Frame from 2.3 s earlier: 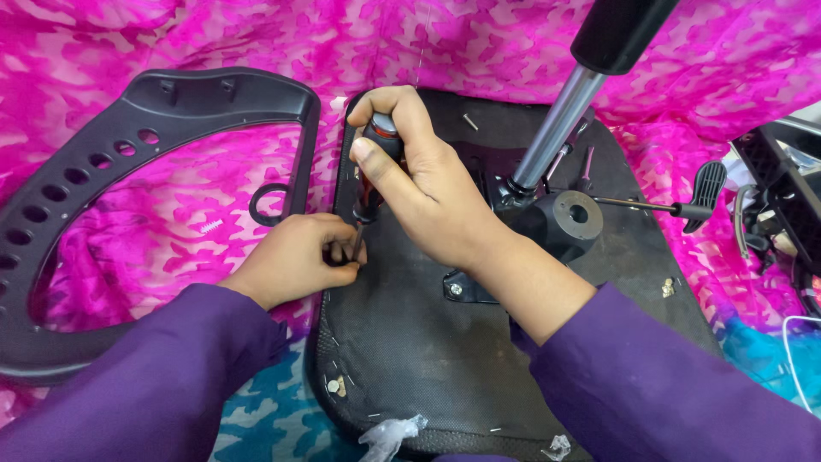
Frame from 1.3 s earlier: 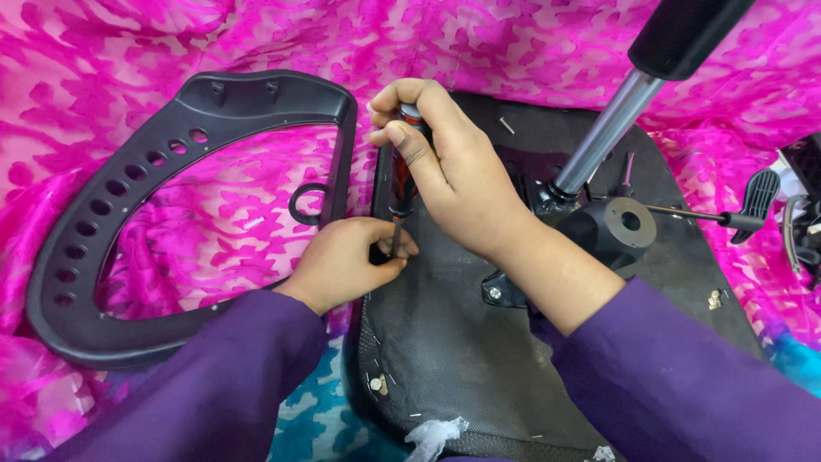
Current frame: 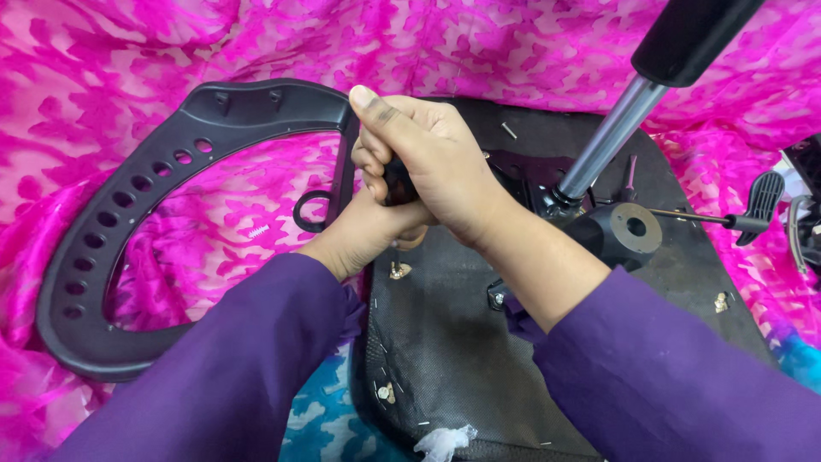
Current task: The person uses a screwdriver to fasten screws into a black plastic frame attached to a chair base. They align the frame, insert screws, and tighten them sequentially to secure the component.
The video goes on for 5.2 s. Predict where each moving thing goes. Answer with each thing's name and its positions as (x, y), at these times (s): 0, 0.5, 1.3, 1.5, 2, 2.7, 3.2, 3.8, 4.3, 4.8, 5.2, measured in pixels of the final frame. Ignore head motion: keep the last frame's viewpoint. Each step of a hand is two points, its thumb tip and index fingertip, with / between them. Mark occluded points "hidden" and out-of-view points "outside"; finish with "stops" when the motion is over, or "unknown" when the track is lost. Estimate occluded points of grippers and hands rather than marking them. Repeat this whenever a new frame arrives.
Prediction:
red and black screwdriver: (398, 193) (439, 233) (424, 353) (426, 351) (423, 367) (402, 359) (404, 363) (438, 281) (475, 227) (466, 257) (473, 269)
left hand: (442, 207)/(415, 218) (426, 310)/(415, 246) (394, 409)/(399, 383) (393, 415)/(396, 386) (395, 434)/(391, 411) (394, 438)/(388, 415) (398, 433)/(394, 411) (407, 429)/(397, 387) (394, 429)/(383, 410) (376, 430)/(383, 419) (370, 439)/(379, 415)
right hand: (362, 92)/(386, 156) (469, 119)/(467, 192) (410, 247)/(423, 347) (419, 245)/(433, 338) (421, 255)/(438, 360) (360, 247)/(382, 333) (366, 278)/(387, 357) (438, 290)/(437, 235) (469, 257)/(488, 269) (457, 355)/(429, 343) (408, 447)/(403, 429)

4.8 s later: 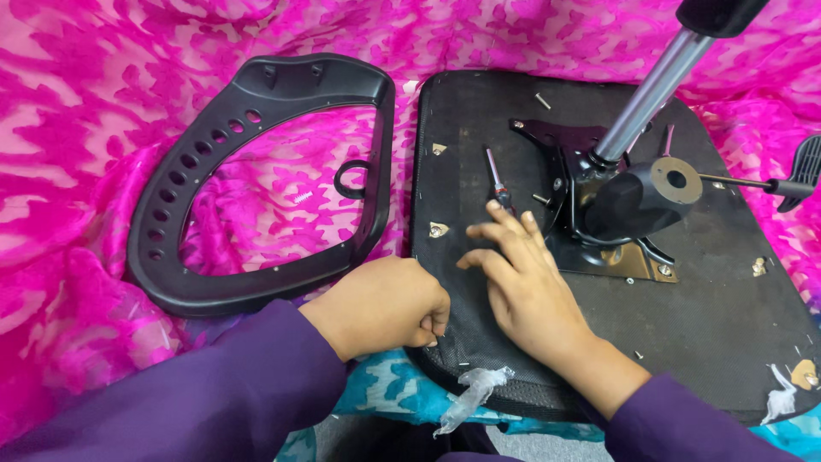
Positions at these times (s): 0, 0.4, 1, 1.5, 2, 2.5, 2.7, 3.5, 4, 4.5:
right hand: (496, 278)/(471, 264) (453, 351)/(449, 335) (433, 342)/(455, 326) (430, 341)/(444, 320) (435, 341)/(437, 315) (433, 341)/(445, 322) (436, 346)/(445, 324) (435, 340)/(443, 309) (436, 344)/(443, 317) (437, 342)/(440, 315)

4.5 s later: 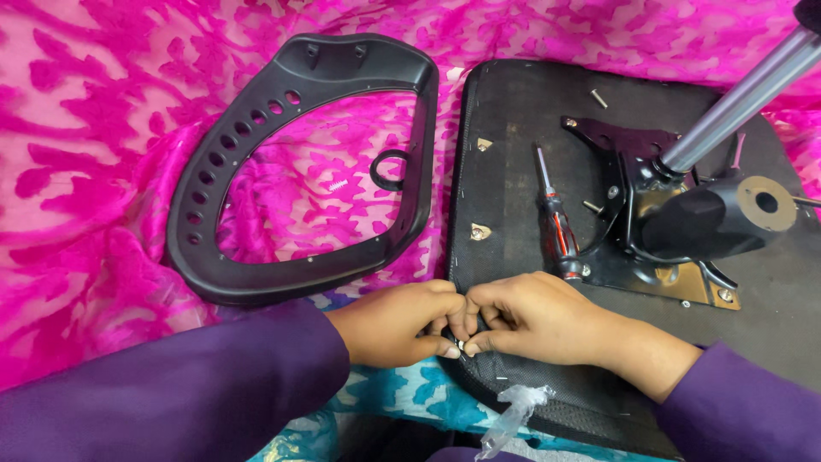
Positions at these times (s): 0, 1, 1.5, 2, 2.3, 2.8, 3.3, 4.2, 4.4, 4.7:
left hand: (452, 360)/(461, 339) (453, 357)/(466, 338) (454, 356)/(471, 336) (455, 356)/(470, 339) (451, 356)/(471, 343) (450, 360)/(466, 344) (449, 365)/(452, 313) (452, 371)/(453, 324) (456, 373)/(453, 323) (467, 366)/(458, 315)
right hand: (474, 356)/(478, 327) (474, 359)/(483, 332) (479, 359)/(485, 329) (480, 359)/(483, 329) (477, 358)/(479, 330) (472, 357)/(481, 330) (471, 364)/(468, 347) (478, 370)/(467, 338) (476, 363)/(473, 339) (488, 311)/(486, 295)

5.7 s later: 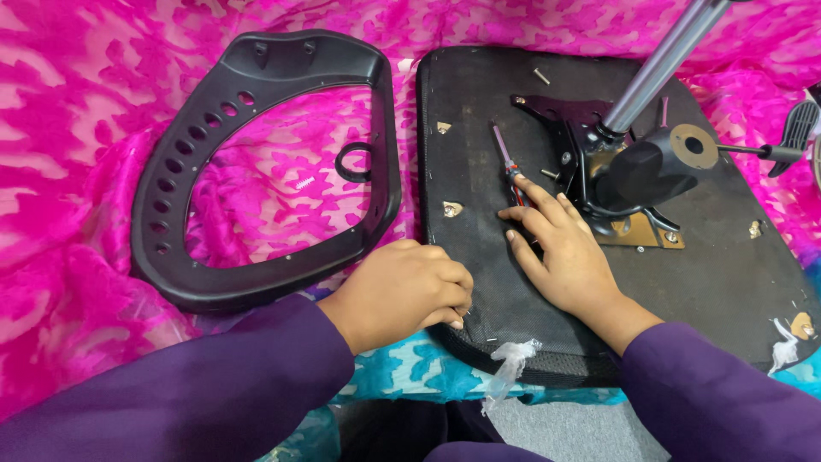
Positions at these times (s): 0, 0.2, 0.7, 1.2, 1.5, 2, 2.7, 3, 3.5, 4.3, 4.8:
red and black screwdriver: (517, 187) (520, 190) (555, 206) (676, 215) outside outside (810, 168) (637, 173) (513, 116) (551, 142) (551, 142)
black plastic armrest frame: (269, 168) (269, 168) (269, 168) (269, 168) (269, 168) (269, 168) (269, 168) (269, 168) (269, 168) (269, 168) (287, 173)
small silver screw: (650, 318) (650, 318) (650, 318) (650, 318) (650, 318) (656, 293) (601, 168) (476, 131) (414, 128) (430, 153) (382, 167)
left hand: (459, 328)/(455, 313) (457, 328)/(461, 311) (512, 330)/(484, 313) (625, 359)/(603, 284) (678, 344)/(671, 290) (701, 310)/(689, 297) (630, 179)/(624, 168) (492, 138)/(484, 123) (415, 135)/(413, 117) (392, 128)/(392, 114) (260, 141)/(217, 56)
right hand: (511, 238)/(504, 215) (517, 236)/(511, 218) (553, 220)/(567, 204) (672, 213)/(697, 176) outside outside (728, 195)/(765, 184) (593, 215)/(582, 190) (488, 160)/(482, 136) (433, 147)/(431, 145) (385, 158)/(378, 159)

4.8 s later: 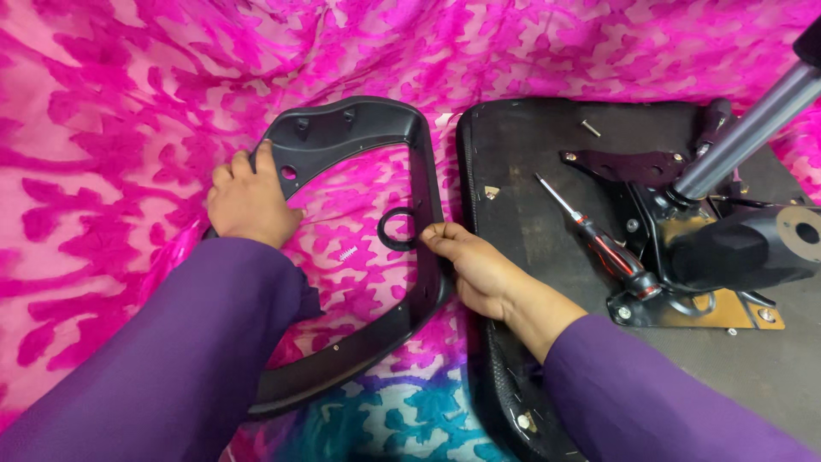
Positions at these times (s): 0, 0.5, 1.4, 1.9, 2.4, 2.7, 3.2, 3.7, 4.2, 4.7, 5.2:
black plastic armrest frame: (327, 250) (344, 253) (476, 281) (465, 284) (462, 285) (463, 286) (462, 292) (465, 303) (471, 292) (489, 263) (487, 251)
small silver screw: (422, 236) (438, 221) (598, 180) (544, 200) (538, 197) (536, 198) (533, 195) (529, 206) (534, 202) (539, 199) (529, 183)
left hand: (300, 217)/(260, 141) (300, 208)/(270, 148) (420, 230)/(414, 155) (427, 242)/(419, 172) (424, 244)/(419, 174) (426, 244)/(418, 176) (435, 238)/(417, 176) (491, 228)/(486, 184) (530, 221)/(529, 189) (536, 206)/(538, 194) (523, 195)/(524, 186)
right hand: (426, 235)/(419, 236) (441, 225)/(433, 231) (599, 188)/(597, 188) (554, 205)/(549, 197) (545, 200)/(544, 197) (547, 202)/(545, 197) (540, 200)/(538, 192) (537, 212)/(535, 208) (543, 211)/(538, 206) (562, 215)/(556, 210) (585, 188)/(595, 155)

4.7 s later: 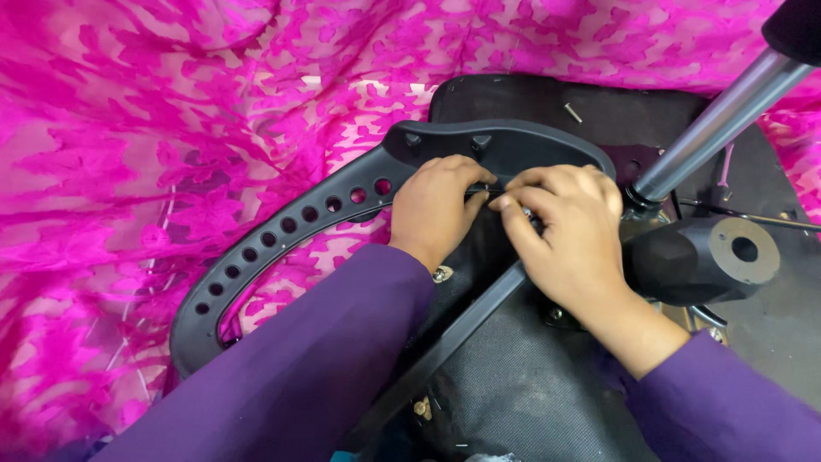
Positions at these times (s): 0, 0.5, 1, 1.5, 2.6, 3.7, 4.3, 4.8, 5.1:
red and black screwdriver: (555, 264) (555, 264) (555, 264) (554, 249) (595, 123) (502, 74) (494, 73) (474, 66) (481, 77)
black plastic armrest frame: (385, 269) (380, 262) (376, 257) (369, 255) (358, 254) (364, 261) stops
small silver screw: (489, 189) (481, 170) (477, 172) (475, 169) hidden hidden hidden hidden hidden
left hand: (485, 197)/(489, 182) (474, 182)/(477, 172) (467, 193)/(476, 172) (464, 185)/(475, 173) (449, 200)/(463, 162) (457, 209)/(464, 169) (458, 211)/(464, 172) (460, 216)/(464, 168) (457, 205)/(460, 172)
right hand: (504, 212)/(503, 204) (535, 182)/(552, 145) (552, 263)/(581, 203) (544, 290)/(557, 234) (577, 151)/(608, 93) (494, 44)/outside (481, 42)/outside (453, 42)/outside (460, 51)/outside

